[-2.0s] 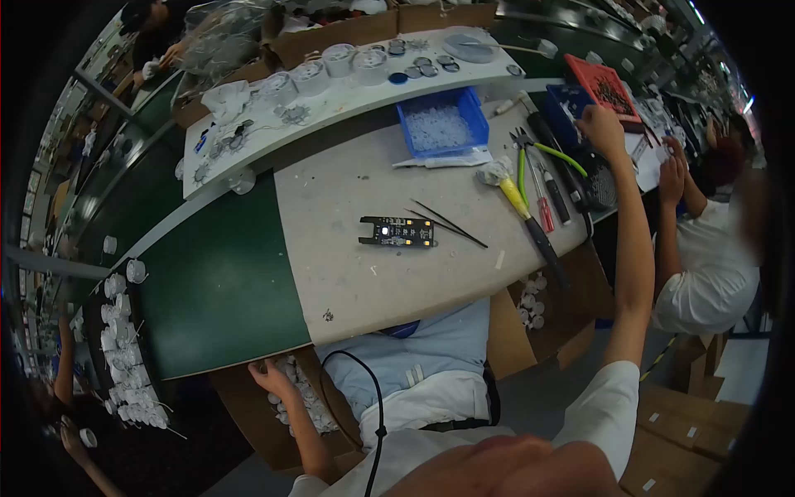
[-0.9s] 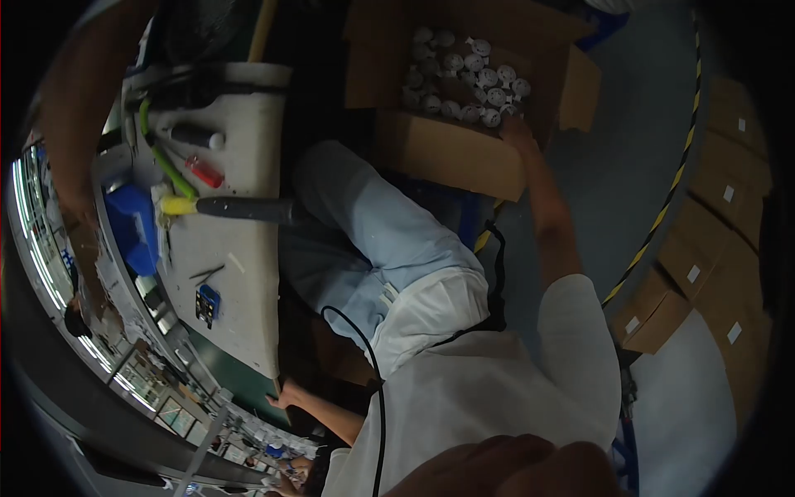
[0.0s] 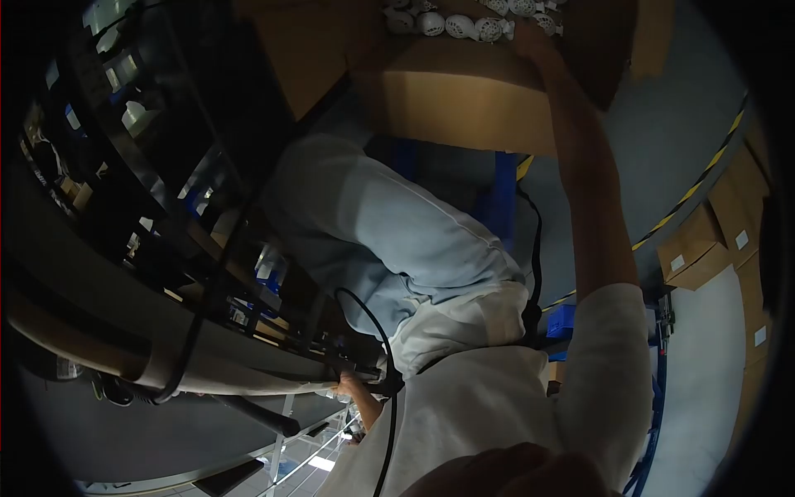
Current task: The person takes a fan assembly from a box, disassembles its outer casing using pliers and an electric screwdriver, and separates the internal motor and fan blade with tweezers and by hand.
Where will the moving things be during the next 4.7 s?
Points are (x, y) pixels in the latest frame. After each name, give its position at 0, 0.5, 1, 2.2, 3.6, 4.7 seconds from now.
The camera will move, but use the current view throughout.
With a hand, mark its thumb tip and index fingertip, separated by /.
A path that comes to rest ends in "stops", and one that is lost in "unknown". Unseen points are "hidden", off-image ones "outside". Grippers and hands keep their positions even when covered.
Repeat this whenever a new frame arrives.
white round fan assembly: hidden hidden hidden hidden outside (253, 386)
white round fan assembly: hidden hidden hidden hidden (516, 8) (233, 388)
left hand: (312, 388)/(311, 379) (279, 322)/(276, 309) (242, 280)/(240, 267) (260, 314)/(260, 301) (315, 370)/(314, 355) (326, 381)/(321, 372)
right hand: (511, 38)/(514, 22) outside outside (503, 30)/outside outside (264, 383)/(237, 378)

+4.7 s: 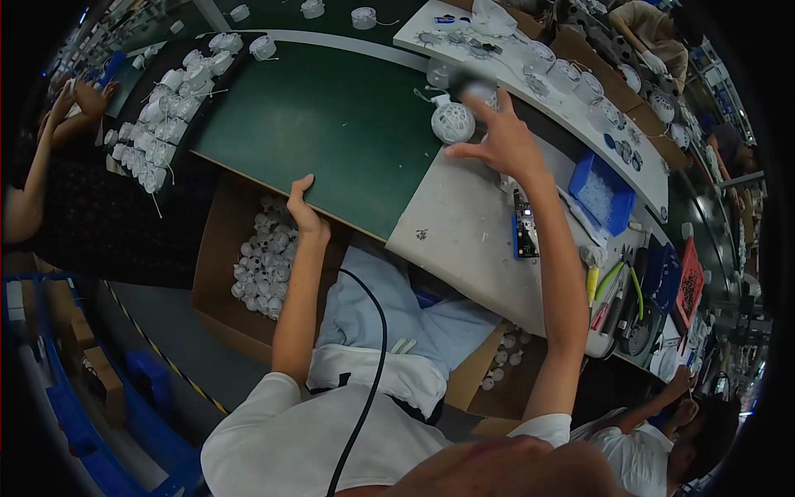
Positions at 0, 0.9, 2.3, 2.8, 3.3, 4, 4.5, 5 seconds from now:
white round fan assembly: hidden (508, 226) (470, 186) (471, 193) (488, 219) (483, 238) (489, 240) (493, 240)
black circuit board with blue battery: (524, 229) (524, 229) (528, 195) stops
left hand: (305, 174)/(315, 168) (493, 214)/(505, 196) (444, 176)/(481, 176) (470, 212)/(475, 174) (494, 247)/(493, 194) (484, 262)/(500, 222) (499, 231)/(500, 220) (494, 216)/(495, 215)
right hand: (451, 156)/(468, 102) (487, 245)/(543, 236) (521, 204)/(550, 179) (458, 222)/(495, 179) (500, 241)/(520, 212) (504, 237)/(506, 222) (505, 233)/(506, 224) (515, 231)/(510, 226)

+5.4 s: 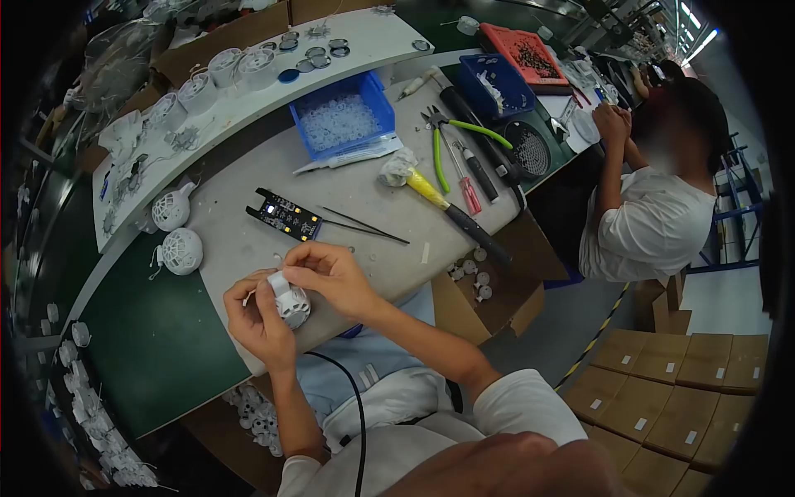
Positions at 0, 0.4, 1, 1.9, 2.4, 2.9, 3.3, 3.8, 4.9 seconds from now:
white round fan assembly: (288, 302) (292, 296) (292, 297) (292, 291) (272, 291) (268, 283) (274, 290) (272, 290) (254, 301)
left hand: (260, 285)/(257, 281) (263, 281)/(259, 279) (263, 285)/(256, 284) (327, 317)/(317, 306) (307, 305)/(297, 300) (297, 299)/(287, 297) (325, 314)/(316, 311) (325, 308)/(317, 308) (312, 315)/(295, 298)
right hand: (288, 275)/(282, 269) (298, 264)/(292, 261) (294, 273)/(285, 268) (299, 257)/(295, 243) (305, 252)/(303, 241) (311, 268)/(307, 263) (332, 258)/(328, 246) (331, 269)/(328, 258) (331, 287)/(321, 279)

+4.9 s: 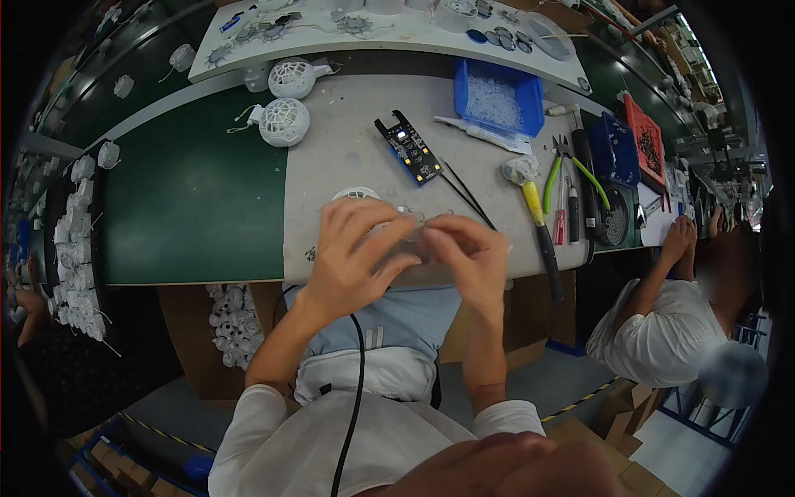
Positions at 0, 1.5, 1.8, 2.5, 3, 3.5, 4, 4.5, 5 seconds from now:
white round fan assembly: (356, 206) (361, 216) (351, 227) (338, 229) (352, 231) (377, 230) (375, 234) (368, 235) (372, 240)
green-handled cutting pliers: (566, 165) (566, 165) (566, 165) (566, 165) (566, 165) (566, 165) (570, 164) (648, 201) (447, 310)
black tweezers: (467, 195) (467, 195) (467, 191) (484, 191) stops
left hand: (404, 251)/(408, 225) (379, 236)/(357, 186) (370, 244)/(317, 197) (327, 235)/(336, 204) (373, 249)/(354, 205) (394, 251)/(377, 203) (395, 252)/(376, 207) (394, 257)/(365, 208) (402, 281)/(381, 216)
right hand: (432, 235)/(425, 223) (399, 228)/(408, 204) (468, 195)/(478, 189) (457, 226)/(457, 220) (536, 213)/(538, 209) (549, 184)/(559, 192) (552, 174)/(562, 184) (632, 201)/(632, 187) (437, 343)/(430, 309)

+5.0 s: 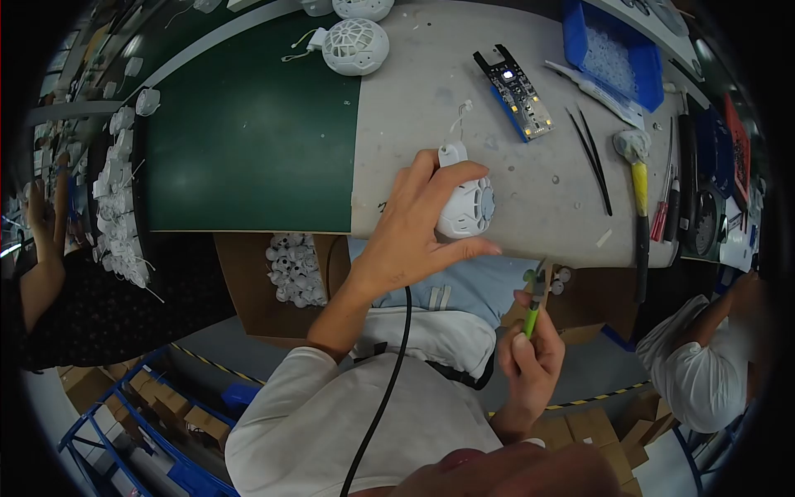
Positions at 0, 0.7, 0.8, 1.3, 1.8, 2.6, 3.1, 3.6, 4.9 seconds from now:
white round fan assembly: (465, 203) (430, 193) (428, 192) (422, 178) (447, 172) (446, 186) (450, 210) (449, 215) (452, 178)
green-handled cutting pliers: (535, 298) (645, 272) (647, 238) (661, 153) (660, 162) stops
black tweezers: (593, 162) (593, 162) (593, 162) (593, 162) (546, 163) (511, 169) (524, 198) (529, 200) (507, 204)
left hand: (494, 258)/(480, 173) (469, 224)/(410, 149) (466, 222)/(416, 144) (454, 219)/(403, 137) (476, 201)/(445, 125) (479, 224)/(460, 151) (468, 258)/(468, 197) (464, 271)/(482, 205) (485, 229)/(465, 141)
right hand: (517, 335)/(515, 292) (627, 317)/(638, 275) (637, 272)/(646, 237) (662, 164)/(673, 161) (550, 184)/(554, 173) (533, 193)/(532, 177) (537, 207)/(530, 198) (525, 199)/(513, 196) (513, 224)/(504, 206)

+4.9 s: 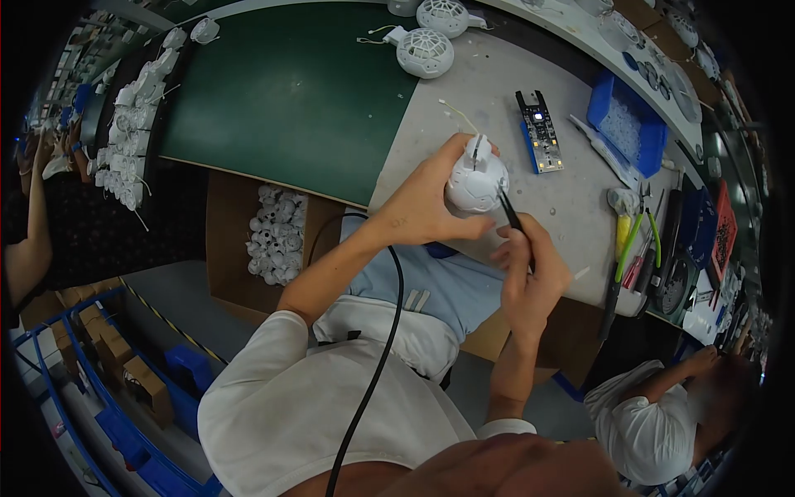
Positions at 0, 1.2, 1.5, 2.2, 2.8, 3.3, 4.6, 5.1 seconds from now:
white round fan assembly: (477, 181) (479, 167) (473, 163) stops
black tweezers: (512, 217) (514, 222) (510, 222) (508, 223) (502, 222) (503, 223) (480, 232) (476, 230)
left hand: (494, 229)/(494, 157) (496, 200)/(493, 135) (488, 193)/(490, 136) (497, 205)/(484, 143) (498, 205)/(478, 130) (500, 206)/(479, 130) (508, 201)/(469, 134) (513, 197)/(472, 133)
right hand: (516, 231)/(513, 215) (525, 256)/(532, 240) (523, 254)/(529, 238) (519, 245)/(523, 229) (516, 255)/(512, 221) (513, 254)/(512, 218) (474, 246)/(488, 213) (468, 248)/(485, 212)

